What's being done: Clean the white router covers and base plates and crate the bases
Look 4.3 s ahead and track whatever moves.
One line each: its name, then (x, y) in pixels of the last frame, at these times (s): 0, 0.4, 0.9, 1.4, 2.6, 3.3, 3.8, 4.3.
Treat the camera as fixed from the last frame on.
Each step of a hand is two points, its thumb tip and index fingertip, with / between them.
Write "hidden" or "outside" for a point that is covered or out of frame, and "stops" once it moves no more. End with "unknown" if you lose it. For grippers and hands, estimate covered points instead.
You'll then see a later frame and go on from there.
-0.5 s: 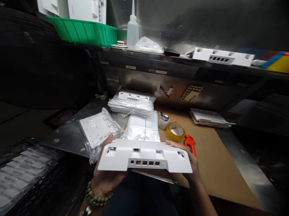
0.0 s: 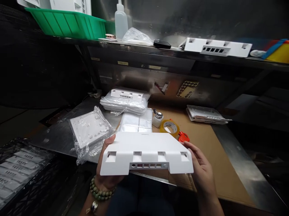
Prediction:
white router cover: (146, 153) (137, 148) (136, 154) (137, 154) hidden (129, 139) stops
small white wipe: (168, 130) (168, 130) (168, 130) (168, 130) (169, 127) (164, 112) (159, 114) (107, 168)
left hand: (117, 136)/(129, 134) (109, 153)/(109, 152) (97, 146)/(113, 142) (127, 155)/(126, 151) unknown
right hand: (189, 150)/(185, 142) (178, 156)/(172, 146) (177, 165)/(173, 154) (178, 159)/(177, 145) (169, 126)/(170, 127) (165, 112)/(164, 111) (162, 114)/(160, 114) (117, 170)/(111, 165)

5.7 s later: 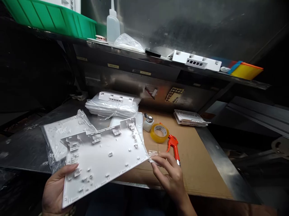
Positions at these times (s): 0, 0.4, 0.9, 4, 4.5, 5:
white router cover: (104, 161) (103, 165) (114, 174) outside outside (98, 214)
small white wipe: (151, 160) (155, 150) (153, 137) (158, 132) stops
left hand: (76, 168)/(82, 147) (73, 178)/(81, 157) (86, 188)/(84, 161) outside unknown
right hand: (157, 161)/(154, 157) (157, 153)/(154, 149) (157, 141)/(155, 137) unknown

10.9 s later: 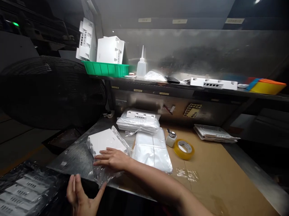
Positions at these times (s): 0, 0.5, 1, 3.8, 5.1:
left hand: (103, 179)/(80, 173) (137, 179)/(140, 169) (148, 162)/(144, 158) unknown
right hand: (102, 166)/(93, 162) (157, 169)/(156, 164) (159, 161)/(153, 154) (210, 177)/(208, 169) (221, 187)/(207, 174)

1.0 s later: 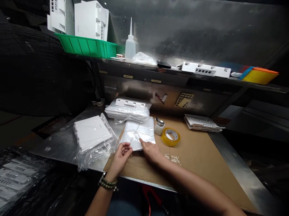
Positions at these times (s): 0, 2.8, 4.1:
right hand: (144, 148)/(139, 142) (187, 161)/(185, 154) (196, 170)/(186, 159)

